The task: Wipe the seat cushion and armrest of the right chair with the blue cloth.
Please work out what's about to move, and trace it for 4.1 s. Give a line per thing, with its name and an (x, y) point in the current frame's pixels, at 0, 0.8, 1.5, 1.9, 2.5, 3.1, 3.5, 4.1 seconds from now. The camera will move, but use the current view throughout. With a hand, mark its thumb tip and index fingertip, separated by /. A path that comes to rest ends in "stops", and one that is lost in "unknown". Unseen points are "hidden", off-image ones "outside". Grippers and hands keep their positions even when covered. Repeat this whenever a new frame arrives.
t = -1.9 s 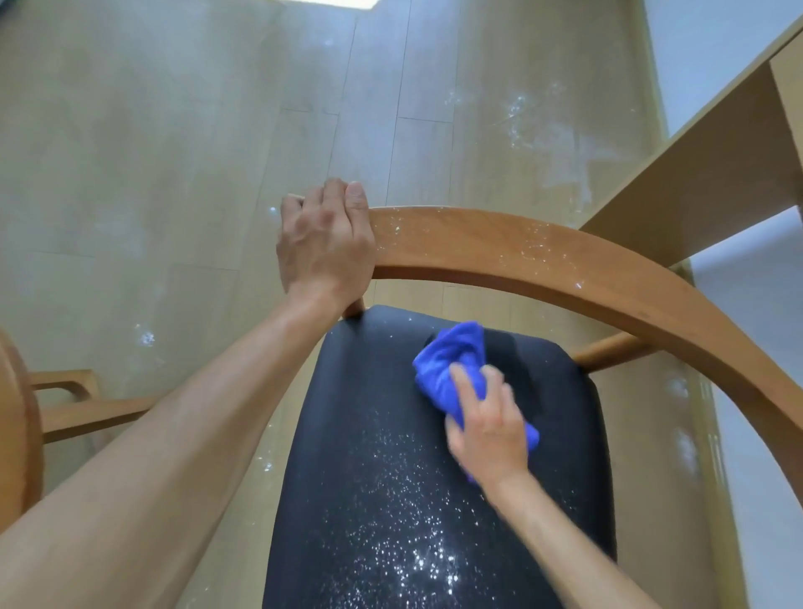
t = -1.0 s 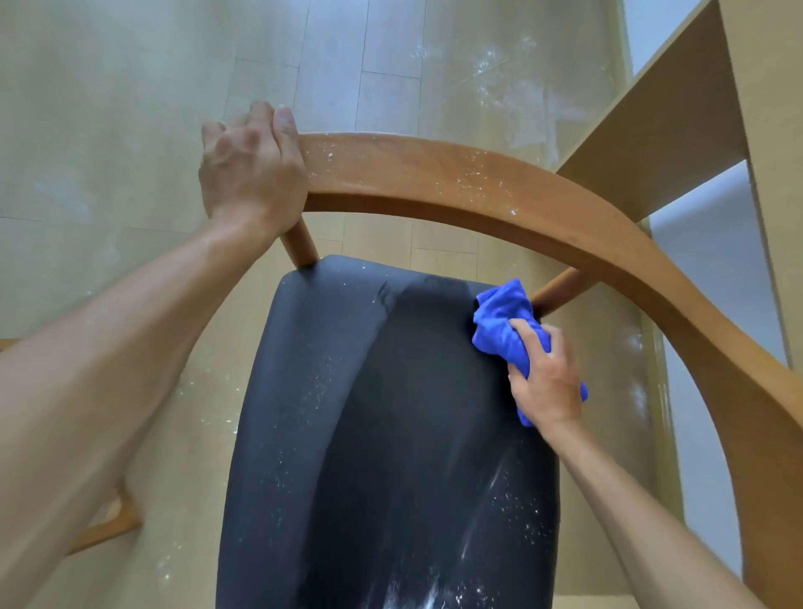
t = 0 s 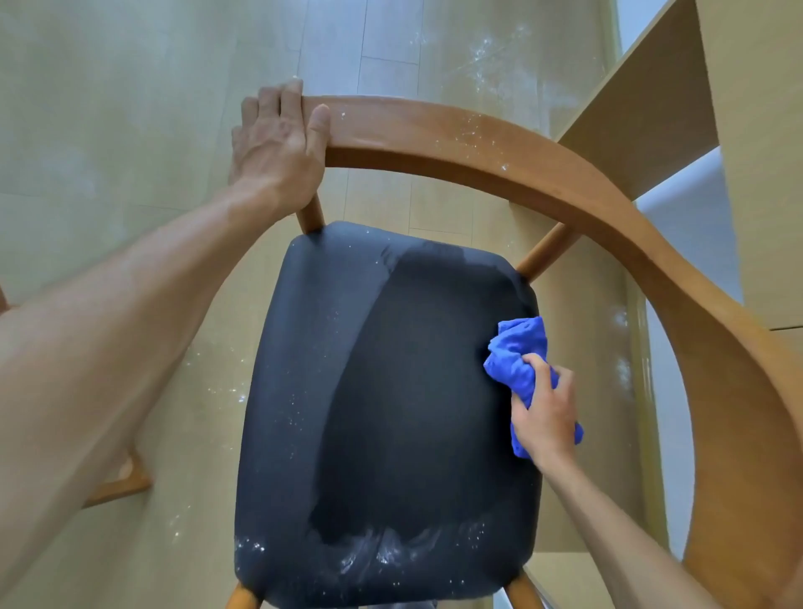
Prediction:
blue cloth: (527, 374) (465, 295) (279, 485) (384, 255) (301, 464) (395, 252) (340, 270) (533, 369)
left hand: (315, 105)/(291, 77) (313, 136)/(286, 82) (262, 236)/(243, 184) (241, 358)/(244, 341) (253, 374)/(262, 355) (271, 332)/(285, 284) (266, 338)/(280, 287) (268, 330)/(286, 282)
right hand: (521, 393)/(524, 359) (458, 299)/(468, 272) (310, 507)/(276, 500) (376, 276)/(384, 236) (327, 485)/(298, 459) (408, 278)/(401, 242) (352, 307)/(338, 268) (531, 375)/(533, 367)

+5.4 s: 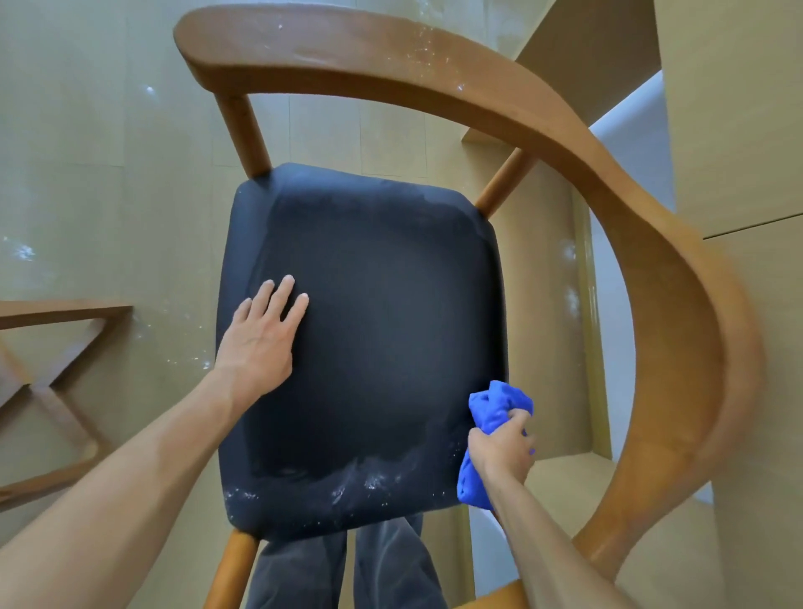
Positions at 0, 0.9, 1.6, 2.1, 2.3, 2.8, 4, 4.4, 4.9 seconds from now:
blue cloth: (492, 433) (278, 498) (444, 422) (313, 481) (440, 413) (359, 425) (391, 194) (256, 219) (447, 208)
left hand: (284, 340)/(302, 286) (272, 339)/(302, 292) (279, 343)/(303, 294) (274, 339)/(303, 293) (275, 338)/(302, 292) (275, 341)/(301, 294) (356, 357)/(356, 299) stops
right hand: (484, 439)/(497, 421) (324, 548)/(291, 545) (436, 450)/(424, 418) (348, 499)/(335, 510) (467, 423)/(446, 428) (361, 462)/(339, 425) (383, 217)/(393, 182) (286, 232)/(248, 207) (450, 225)/(456, 201)

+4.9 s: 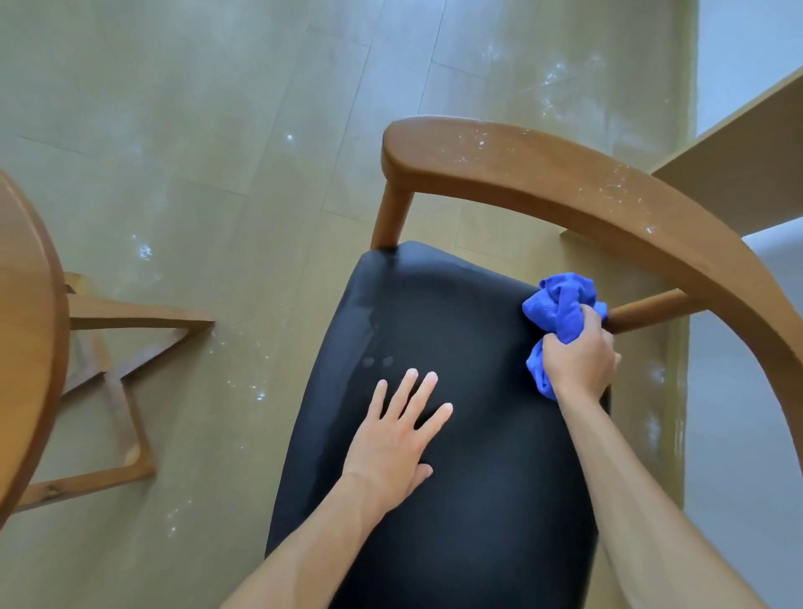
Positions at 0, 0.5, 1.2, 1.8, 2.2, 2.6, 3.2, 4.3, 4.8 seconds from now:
blue cloth: (562, 321) (314, 364) (328, 409) (334, 406) outside (332, 399) (323, 551) (414, 599) (398, 263)
left hand: (433, 454)/(450, 394) (353, 474)/(361, 468) (364, 437)/(365, 386) (343, 437)/(341, 399) outside (336, 423)/(325, 386) outside/(347, 587) (297, 531)/outside (427, 287)/(409, 263)
right hand: (563, 340)/(573, 315) (338, 382)/(316, 354) (503, 441)/(519, 407) (502, 440)/(520, 403) stops

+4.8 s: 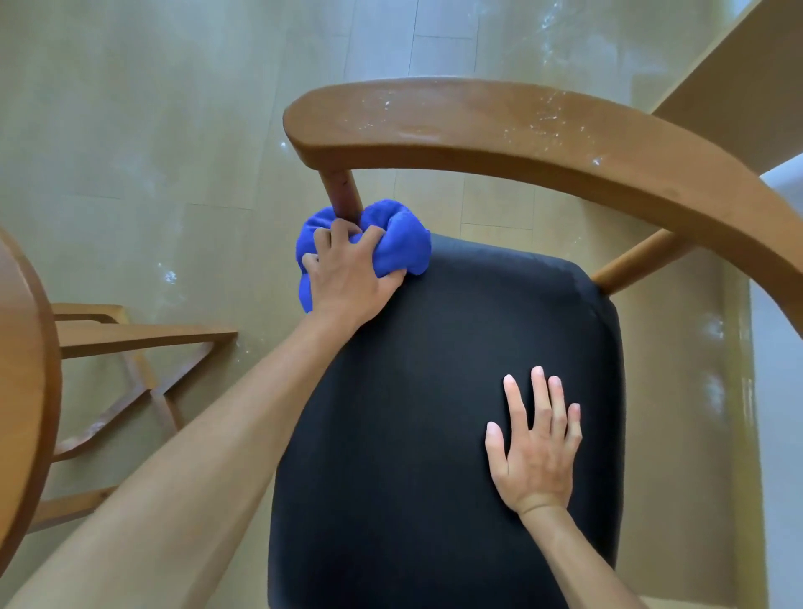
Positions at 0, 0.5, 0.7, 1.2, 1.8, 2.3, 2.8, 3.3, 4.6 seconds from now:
blue cloth: (364, 249) (415, 534) (409, 534) (430, 526) hidden hidden hidden hidden hidden
left hand: (397, 269)/(377, 247) (425, 603)/(435, 559) (415, 601)/(428, 538) (424, 605)/(463, 531) unknown
right hand: (498, 420)/(517, 377) (499, 418)/(516, 376) (498, 419)/(510, 376) (467, 505)/(464, 482) unknown

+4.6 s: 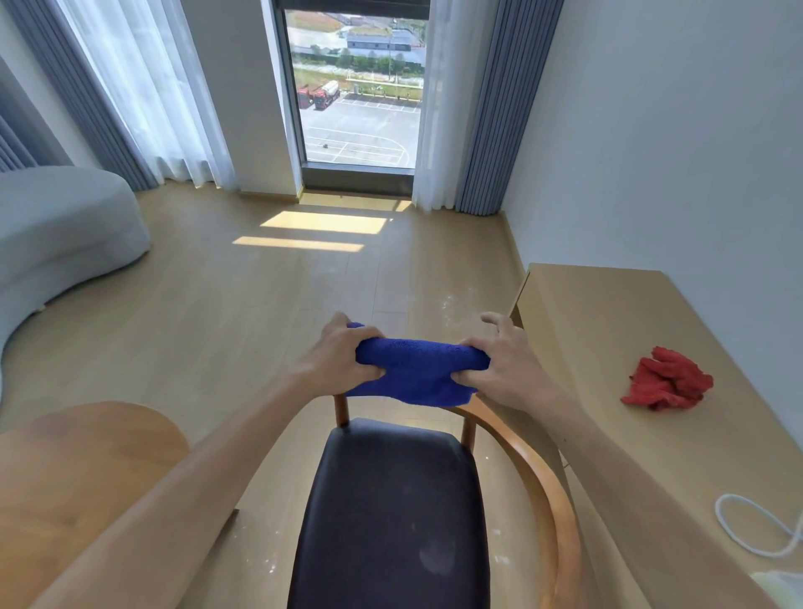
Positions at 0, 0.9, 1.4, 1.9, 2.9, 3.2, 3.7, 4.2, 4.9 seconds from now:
blue cloth: (417, 369) (429, 420) (430, 504) (423, 516) (436, 499) (437, 497) (412, 573) (433, 553) (480, 482)
left hand: (379, 368)/(387, 344) (398, 412)/(399, 404) (417, 530)/(407, 533) (364, 524)/(362, 510) (355, 499)/(354, 472) (356, 496)/(355, 470) (352, 505)/(352, 476) stops
right hand: (456, 370)/(451, 348) (456, 415)/(465, 386) (445, 471)/(452, 451) (396, 511)/(425, 487) (443, 498)/(423, 481) (425, 499)/(430, 475) (414, 576)/(397, 577) (424, 566)/(424, 534) (482, 468)/(483, 452)

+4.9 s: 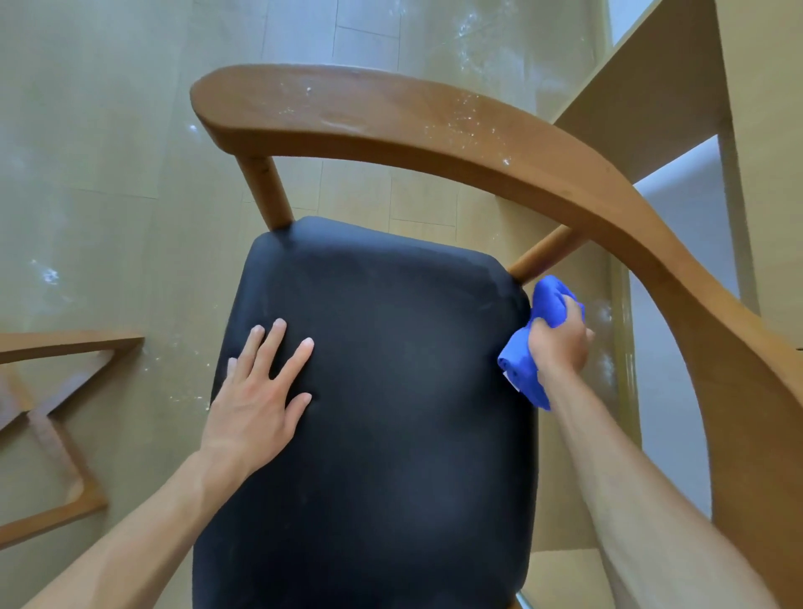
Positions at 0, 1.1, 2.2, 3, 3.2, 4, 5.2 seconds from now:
blue cloth: (537, 342) (479, 279) (303, 480) outside (457, 600) (315, 574) (249, 299)
left hand: (306, 393)/(304, 340) (298, 415)/(290, 375) (211, 386)/(251, 342) (207, 412)/(243, 355) (228, 413)/(248, 355) (293, 424)/(295, 362) (316, 417)/(301, 350)
right hand: (547, 321)/(550, 292) (471, 278)/(471, 235) (320, 478)/(280, 495) outside outside outside/(269, 596) (247, 320)/(218, 283)

